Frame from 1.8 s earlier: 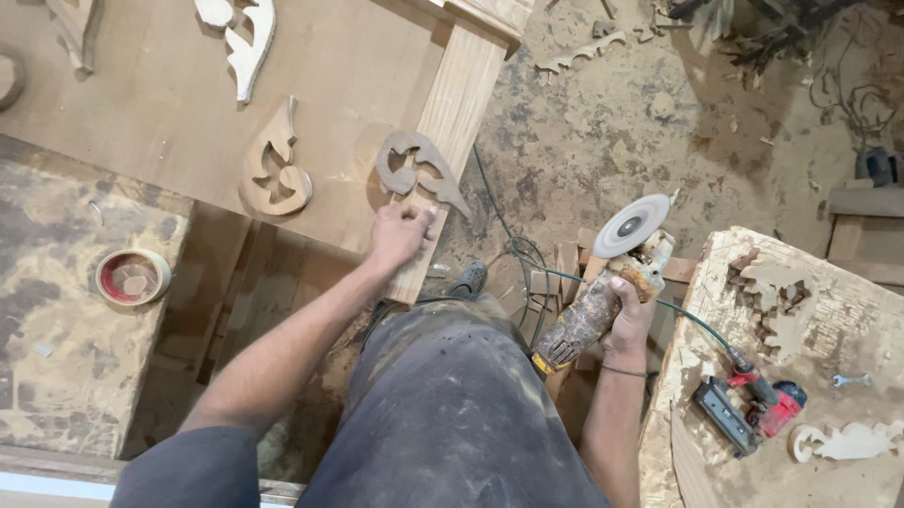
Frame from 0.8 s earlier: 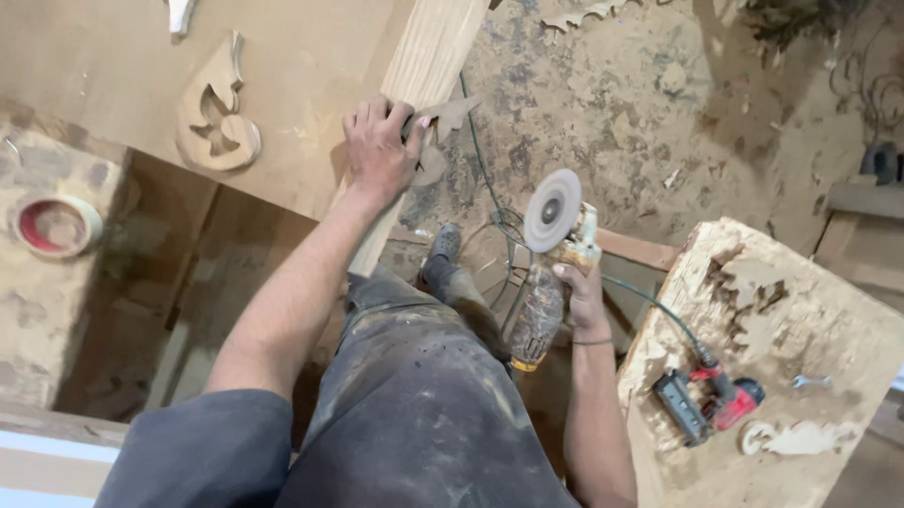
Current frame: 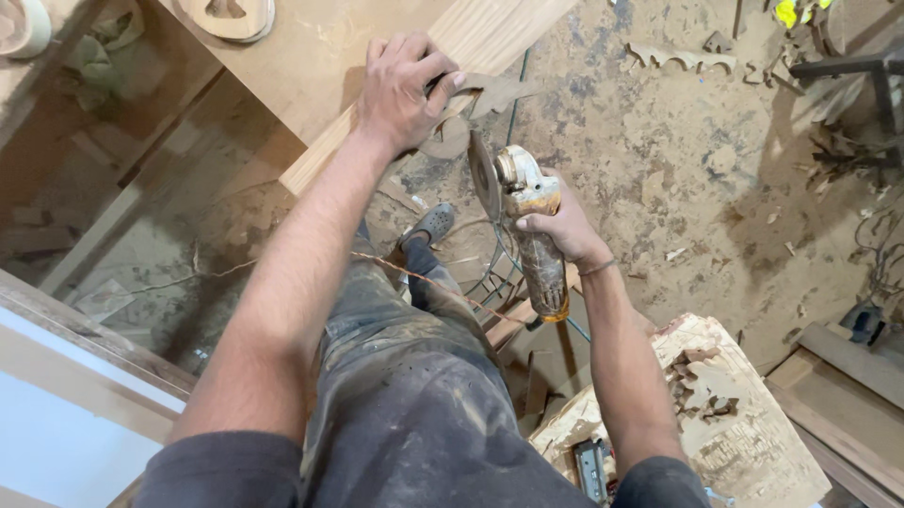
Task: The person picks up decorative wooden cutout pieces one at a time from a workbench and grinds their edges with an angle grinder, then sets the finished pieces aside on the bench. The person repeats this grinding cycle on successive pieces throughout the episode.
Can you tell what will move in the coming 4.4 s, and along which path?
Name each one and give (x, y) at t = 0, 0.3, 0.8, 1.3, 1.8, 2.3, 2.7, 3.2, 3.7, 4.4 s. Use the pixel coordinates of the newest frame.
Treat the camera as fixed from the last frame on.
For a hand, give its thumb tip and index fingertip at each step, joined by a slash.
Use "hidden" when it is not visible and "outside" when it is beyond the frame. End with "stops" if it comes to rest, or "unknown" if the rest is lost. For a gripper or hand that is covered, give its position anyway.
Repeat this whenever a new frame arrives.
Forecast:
angle grinder: (533, 233) (535, 219) (509, 246) (502, 248) (476, 275) (480, 268) (446, 292) (478, 274) (515, 259) (472, 280)
left hand: (464, 79)/(454, 81) (462, 80)/(449, 81) (461, 75)/(449, 78) (464, 74)/(453, 78) (466, 76)/(457, 75) (468, 82)/(458, 84) (456, 84)/(446, 81) (474, 100)/(471, 83) stops
right hand: (522, 224)/(527, 173) (519, 217)/(523, 163) (500, 238)/(515, 199) (490, 233)/(507, 196) (468, 259)/(486, 227) (474, 254)/(489, 225) (444, 277)/(460, 254) (474, 263)/(494, 230) (502, 251)/(527, 200) (462, 268)/(498, 226)

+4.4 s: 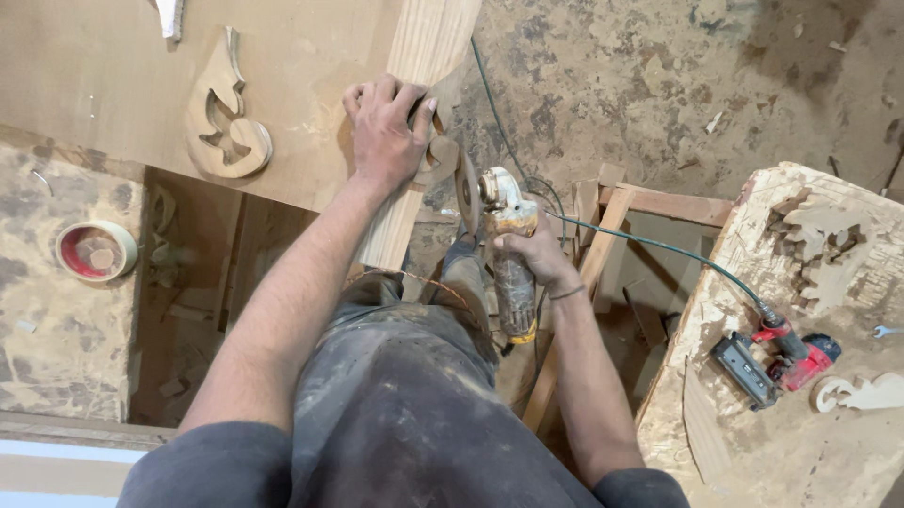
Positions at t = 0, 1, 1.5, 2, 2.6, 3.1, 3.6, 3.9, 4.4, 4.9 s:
left hand: (429, 102)/(422, 98) (418, 102)/(408, 103) (417, 104)/(406, 100) (412, 100)/(401, 96) (419, 96)/(417, 49) (412, 100)/(399, 50) (422, 112)/(409, 97) (413, 110)/(402, 99) (423, 113)/(406, 103) (419, 116)/(407, 119)
right hand: (496, 241)/(507, 192) (492, 245)/(496, 211) (503, 227)/(501, 197) (487, 247)/(487, 222) (501, 220)/(503, 188) (493, 253)/(500, 217) (503, 226)/(502, 192) (498, 233)/(497, 202) (498, 246)/(498, 220) (499, 224)/(501, 193)

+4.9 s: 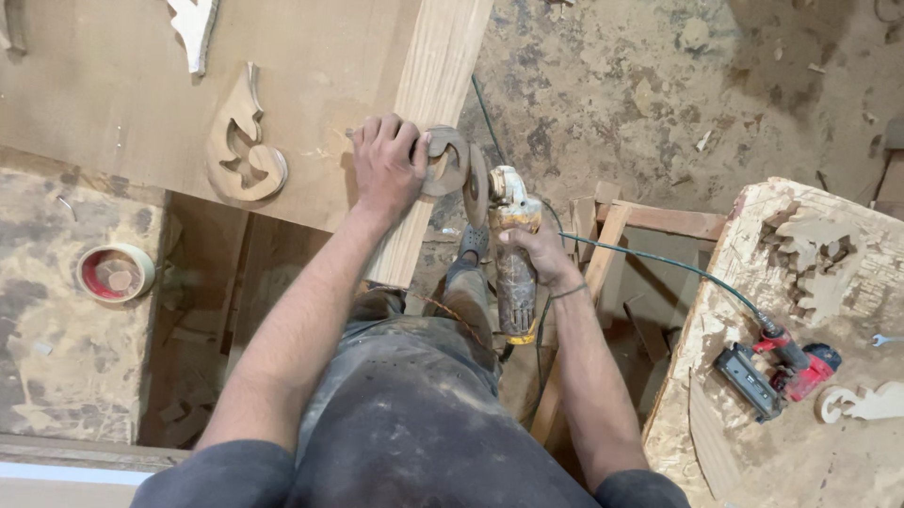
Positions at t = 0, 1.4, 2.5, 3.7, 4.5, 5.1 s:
angle grinder: (514, 247) (514, 259) (520, 239) (532, 236) (524, 248) (518, 255)
left hand: (426, 137)/(415, 141) (433, 139)/(423, 129) (434, 147)/(424, 131) (432, 152)/(435, 125) (437, 139)/(429, 116) (433, 137)/(426, 116)
right hand: (503, 237)/(503, 208) (504, 248)/(503, 222) (510, 225)/(509, 199) (522, 227)/(519, 199) (514, 237)/(513, 210) (507, 245)/(509, 215)

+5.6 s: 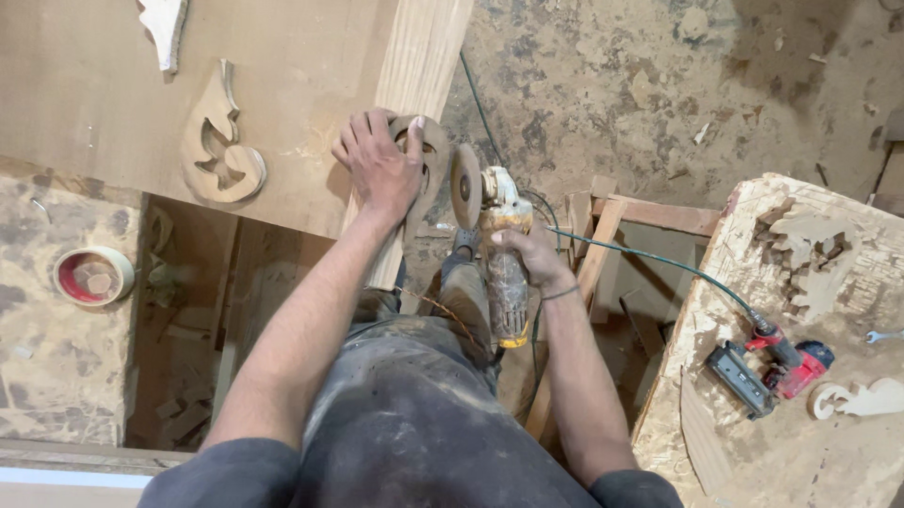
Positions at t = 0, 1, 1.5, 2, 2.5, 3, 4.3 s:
angle grinder: (506, 250) (479, 287) (489, 263) (479, 294) (483, 290) (481, 304) (494, 280)
grey-brown wooden scroll cutout: (421, 165) (419, 140) (418, 135) (420, 135) (416, 134) (420, 134) (409, 150)
left hand: (416, 127)/(392, 122) (399, 90)/(377, 99) (394, 82)/(373, 90) (393, 80)/(373, 98) (391, 79)/(371, 94) (390, 81)/(371, 94) (394, 108)/(366, 93)
right hand: (495, 239)/(489, 212) (472, 276)/(470, 252) (480, 253)/(474, 232) (467, 284)/(466, 259) (471, 281)/(470, 255) (469, 298)/(479, 259) (482, 270)/(484, 239)

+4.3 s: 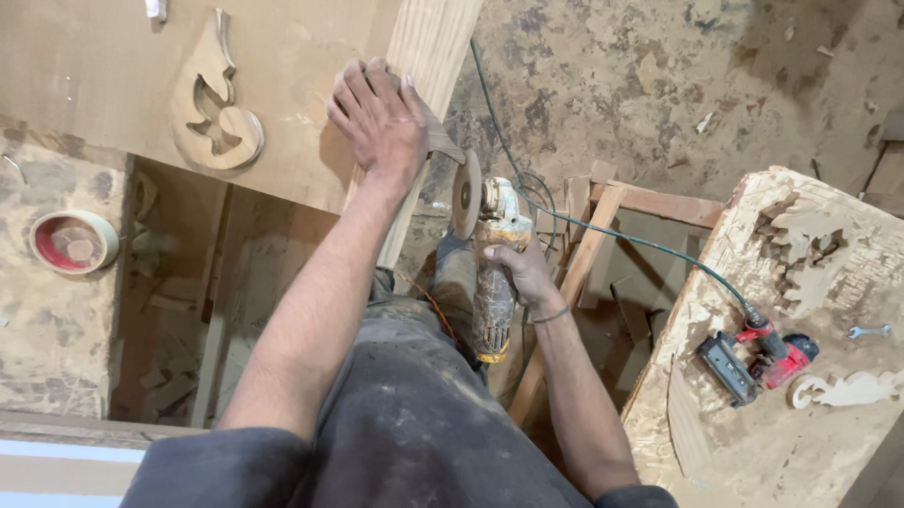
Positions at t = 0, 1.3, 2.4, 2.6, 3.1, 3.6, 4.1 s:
angle grinder: (499, 261) (517, 247) (492, 231) (502, 236) (493, 221) (515, 232) (517, 236)
grey-brown wooden scroll cutout: (418, 121) (415, 136) (439, 144) (432, 144) (434, 141) (431, 142) (426, 139)
left hand: (404, 75)/(374, 56) (423, 123)/(399, 109) (439, 114)/(437, 106) stops
right hand: (487, 251)/(490, 219) (513, 232)/(512, 216) (485, 216)/(491, 190) (490, 216)/(495, 186) (486, 202)/(485, 186) (502, 217)/(510, 186) (507, 224)/(506, 201)

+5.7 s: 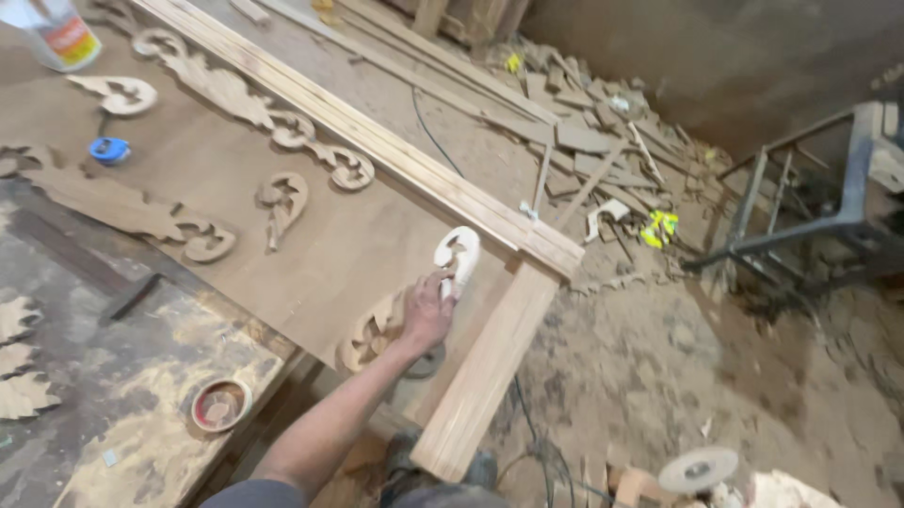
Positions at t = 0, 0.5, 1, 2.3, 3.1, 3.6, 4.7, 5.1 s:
angle grinder: (702, 494) outside (665, 481) (602, 430) (602, 429) (603, 430) (603, 413) (604, 412)
white wooden scroll cutout: (455, 261) (495, 361) (518, 340) (531, 371) stops
left hand: (454, 297)/(451, 275) (463, 362)/(476, 342) (512, 348)/(506, 323) (520, 356)/(509, 356) stops
right hand: (681, 460)/(688, 450) outside/(664, 490) (671, 466)/(662, 441) (594, 434)/(571, 396) (594, 432)/(573, 393) (595, 431)/(572, 395) (595, 418)/(566, 377) (597, 419)/(568, 378)

